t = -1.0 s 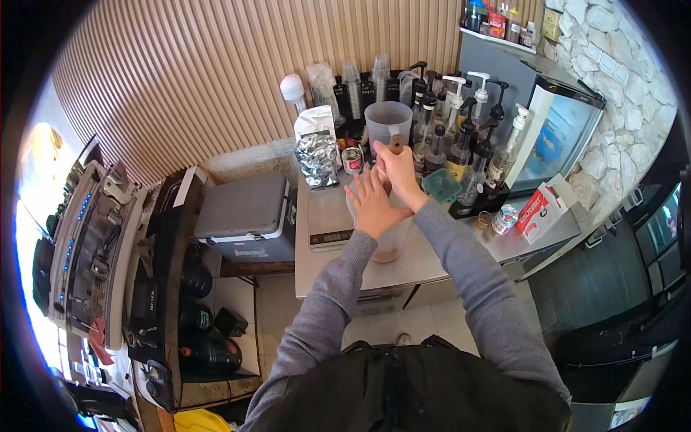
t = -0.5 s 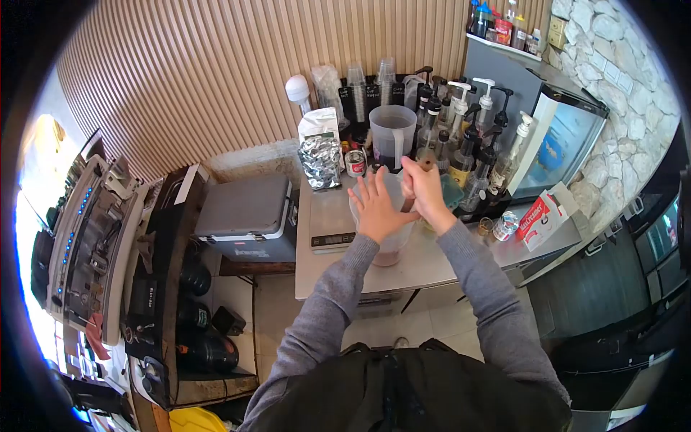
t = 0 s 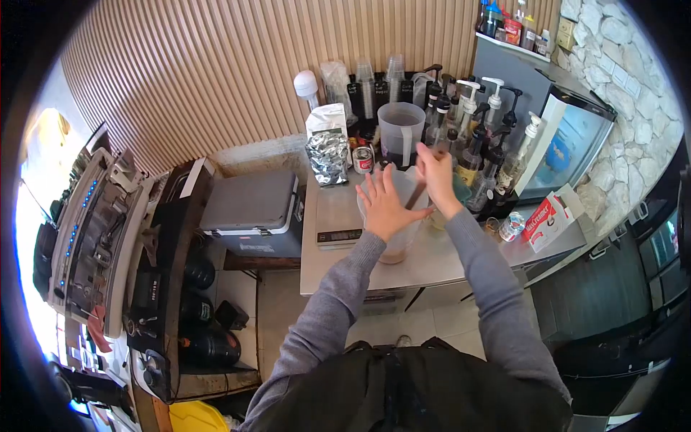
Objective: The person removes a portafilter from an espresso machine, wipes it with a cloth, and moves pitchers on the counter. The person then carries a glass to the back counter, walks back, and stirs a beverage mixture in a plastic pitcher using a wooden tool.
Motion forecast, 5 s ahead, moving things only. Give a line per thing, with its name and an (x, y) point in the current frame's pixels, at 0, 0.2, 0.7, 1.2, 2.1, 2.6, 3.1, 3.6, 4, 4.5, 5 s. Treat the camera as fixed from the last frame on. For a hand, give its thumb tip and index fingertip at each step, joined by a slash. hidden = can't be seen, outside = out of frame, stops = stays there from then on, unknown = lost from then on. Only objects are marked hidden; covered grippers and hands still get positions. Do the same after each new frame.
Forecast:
wooden stirring tool: (420, 189) (421, 201) (415, 189) (398, 177) (405, 182) (404, 191) (425, 194) (399, 182) (417, 196) (408, 189) (401, 191)
right hand: (420, 144)/(422, 166) (416, 161)/(420, 185) (412, 145)/(414, 168) (388, 138)/(392, 163) (395, 136)/(401, 160) (393, 152)/(401, 176) (420, 153)/(427, 178) (390, 133)/(394, 154) (413, 152)/(418, 176) (402, 146)/(408, 170) (392, 150)/(397, 176)

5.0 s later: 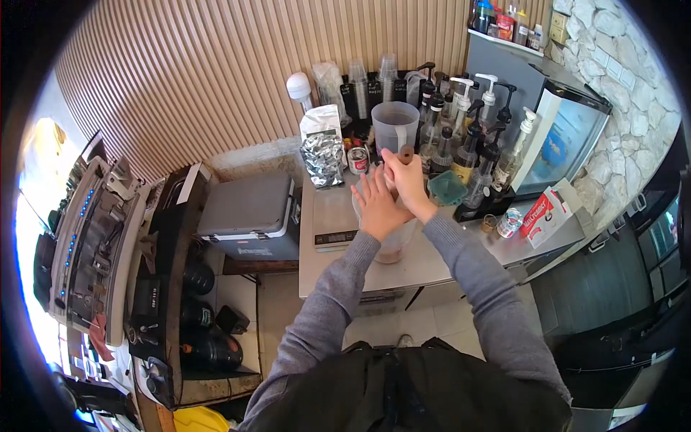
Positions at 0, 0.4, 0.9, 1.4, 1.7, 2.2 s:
wooden stirring tool: (396, 191) (414, 191) (398, 183) (395, 193) (399, 181) (401, 196)
right hand: (385, 151)/(392, 176) (407, 148)/(413, 174) (388, 139)/(395, 163) (381, 155)/(390, 176) (392, 133)/(400, 156) (391, 151)/(399, 175)

